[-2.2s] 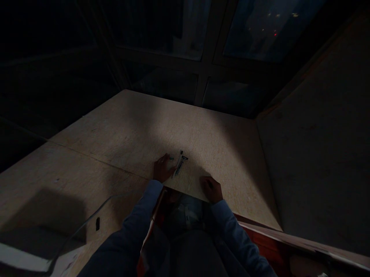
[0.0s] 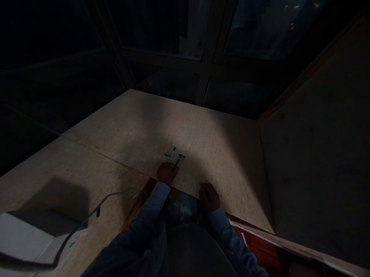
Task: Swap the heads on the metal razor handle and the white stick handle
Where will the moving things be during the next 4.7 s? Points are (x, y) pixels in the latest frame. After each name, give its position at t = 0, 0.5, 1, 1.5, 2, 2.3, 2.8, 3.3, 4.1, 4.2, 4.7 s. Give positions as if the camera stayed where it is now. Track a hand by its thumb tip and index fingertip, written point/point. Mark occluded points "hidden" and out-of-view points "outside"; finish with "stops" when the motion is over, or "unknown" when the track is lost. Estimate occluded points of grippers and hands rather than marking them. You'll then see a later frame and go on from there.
left hand: (178, 167)/(174, 167) (176, 167)/(174, 171) (183, 169)/(181, 174) (196, 175)/(194, 180) (196, 175)/(193, 179) (196, 175)/(194, 180) (197, 179)/(195, 183) stops
right hand: (203, 189)/(199, 185) (203, 189)/(199, 185) (202, 189)/(198, 186) (246, 187)/(240, 186) (238, 184)/(234, 183) stops

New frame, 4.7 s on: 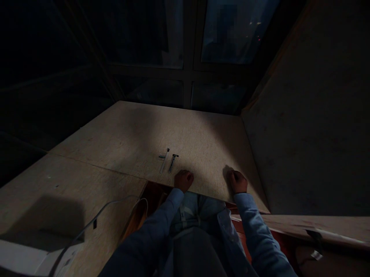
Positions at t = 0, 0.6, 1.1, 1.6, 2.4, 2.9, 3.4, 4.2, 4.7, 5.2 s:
left hand: (192, 175)/(191, 179) (190, 174)/(190, 178) (191, 174)/(190, 178) (191, 174)/(190, 179) (190, 174)/(190, 178) (191, 174)/(190, 178) (191, 174)/(191, 179) (192, 174)/(192, 179) (176, 163)/(174, 159) unknown

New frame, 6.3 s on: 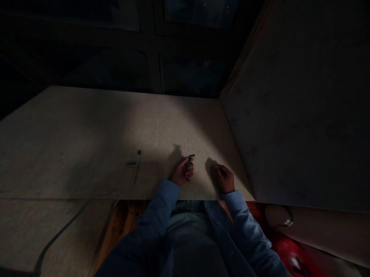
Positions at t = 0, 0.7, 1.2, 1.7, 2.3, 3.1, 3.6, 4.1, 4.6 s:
metal razor handle: (188, 168) (191, 170) (191, 172) (192, 173) (193, 172) (219, 159) (225, 162) (221, 163) (221, 162)
dark razor head: (191, 156) (198, 160) (199, 165) (200, 165) (213, 168) (218, 170) (227, 170) (224, 170) (224, 169)
left hand: (188, 157)/(192, 160) (194, 162)/(196, 165) (195, 166)/(195, 170) (194, 167)/(195, 172) (195, 168)/(195, 174) (224, 157)/(221, 156) (228, 156)/(227, 158) (223, 156)/(222, 160) (221, 154)/(220, 159)
right hand: (215, 167)/(213, 167) (198, 167)/(198, 160) (199, 172)/(198, 163) (198, 172)/(199, 163) (212, 172)/(212, 168) (217, 173)/(218, 168) (223, 172)/(225, 166) stops

